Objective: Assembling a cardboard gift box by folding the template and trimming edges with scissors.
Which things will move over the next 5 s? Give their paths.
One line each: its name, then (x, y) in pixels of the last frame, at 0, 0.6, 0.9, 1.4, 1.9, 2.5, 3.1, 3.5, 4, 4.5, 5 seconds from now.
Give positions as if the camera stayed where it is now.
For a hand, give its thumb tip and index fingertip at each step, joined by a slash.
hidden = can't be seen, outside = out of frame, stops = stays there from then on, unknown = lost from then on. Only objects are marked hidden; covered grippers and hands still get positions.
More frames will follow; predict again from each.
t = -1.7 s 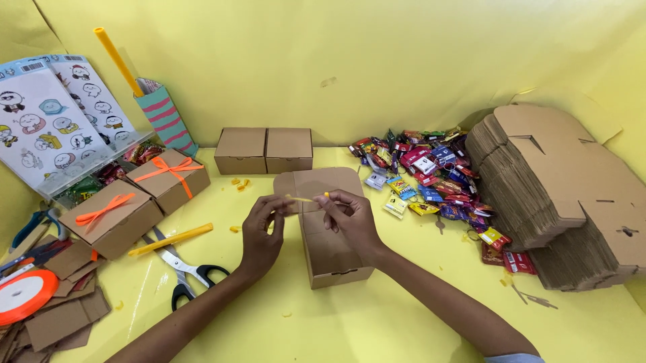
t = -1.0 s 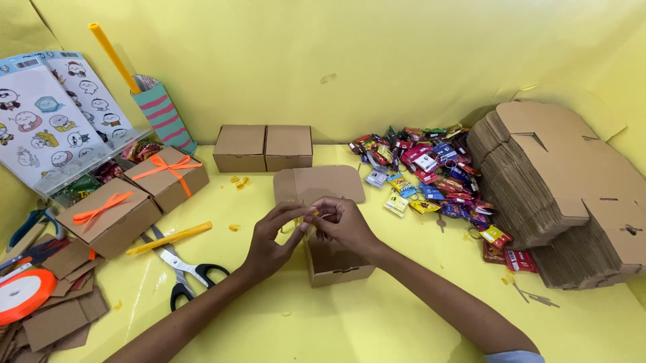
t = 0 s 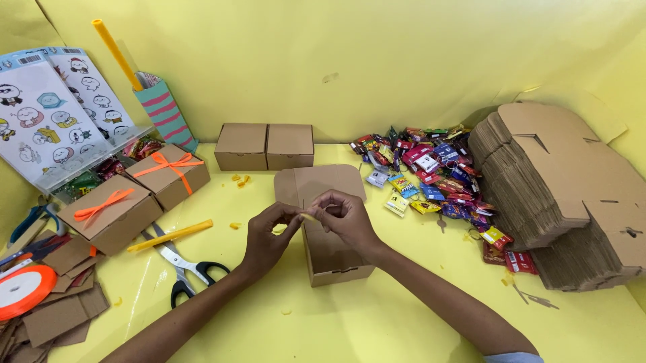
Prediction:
thin yellow paper strip: (306, 216) (295, 205) (291, 205) (287, 202) (295, 218) (302, 215) (299, 217) (295, 211) (292, 209) (300, 212) (304, 213)
left hand: (303, 217)/(304, 212) (280, 208)/(281, 207) (278, 205)/(279, 204) (255, 198)/(259, 195) (302, 228)/(284, 181) (304, 222)/(305, 209) (300, 218)/(297, 217) (284, 210)/(283, 213) (268, 203)/(274, 195) (291, 212)/(299, 192) (297, 213)/(298, 214)

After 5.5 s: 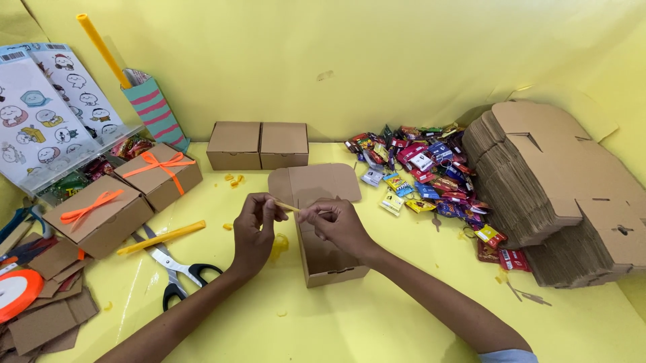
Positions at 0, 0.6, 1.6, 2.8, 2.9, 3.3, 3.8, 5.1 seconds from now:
thin yellow paper strip: (287, 207) (301, 218) (298, 210) (294, 211) (295, 211) (290, 209) (287, 207) (298, 223)
left hand: (269, 203)/(275, 205) (307, 228)/(306, 211) (291, 216)/(291, 200) (287, 208)/(288, 209) (286, 209)/(289, 210) (275, 205)/(278, 207) (265, 202)/(270, 204) (301, 226)/(303, 217)
right hand: (302, 213)/(298, 220) (303, 215)/(309, 215) (307, 209)/(304, 209) (304, 214)/(312, 212) (307, 209)/(314, 209) (305, 214)/(312, 213) (308, 207)/(303, 210) (300, 217)/(308, 217)

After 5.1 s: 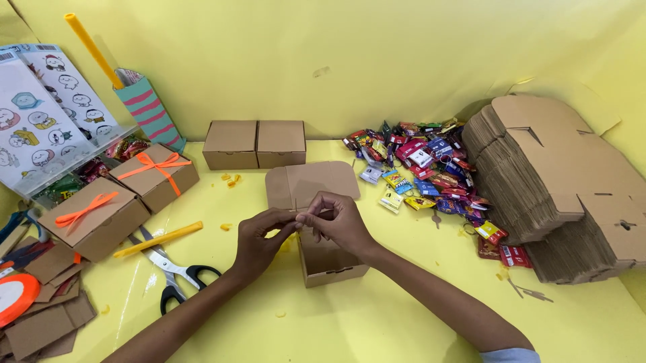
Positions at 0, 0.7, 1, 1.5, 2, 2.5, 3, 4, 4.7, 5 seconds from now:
thin yellow paper strip: (297, 223) (294, 209) (291, 204) (288, 204) (283, 207) (288, 207) (285, 215) (294, 216) (276, 217) (282, 224)
left hand: (300, 226)/(301, 217) (288, 211)/(288, 211) (281, 206)/(281, 207) (270, 203)/(270, 210) (253, 196)/(251, 200) (284, 206)/(279, 204) (292, 213)/(296, 205) (295, 227)/(293, 208) (277, 216)/(284, 211) (303, 229)/(301, 208)
right hand: (298, 217)/(306, 216) (305, 209)/(308, 203) (306, 207)/(304, 200) (312, 205)/(308, 204) (311, 206)/(309, 202) (296, 221)/(296, 202) (295, 231)/(295, 197) (307, 215)/(305, 211) (298, 228)/(299, 214) (305, 218)/(301, 215)

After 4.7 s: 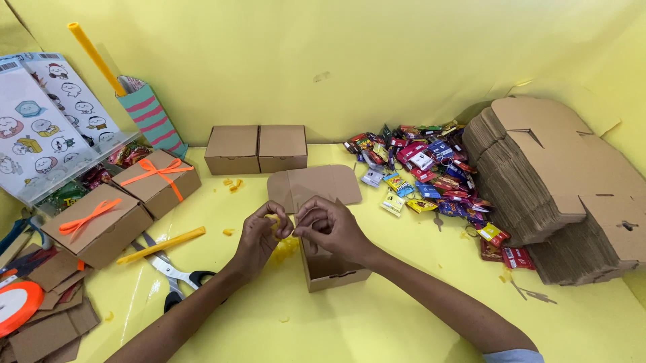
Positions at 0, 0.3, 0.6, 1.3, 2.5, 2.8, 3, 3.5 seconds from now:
thin yellow paper strip: (276, 221) (281, 227) (292, 215) (286, 210) (276, 206) (279, 206) (279, 202) (289, 212)
left hand: (277, 220)/(284, 215) (302, 232)/(300, 211) (294, 218)/(294, 213) (279, 209)/(281, 208) (251, 202)/(259, 209) (240, 204)/(250, 209) (239, 205)/(248, 202) (283, 209)/(294, 214)
right hand: (298, 231)/(298, 217) (305, 221)/(300, 218) (307, 218)/(305, 213) (307, 212)/(313, 210) (306, 206)/(313, 221) (310, 206)/(310, 214) (314, 205)/(312, 210) (300, 221)/(301, 227)

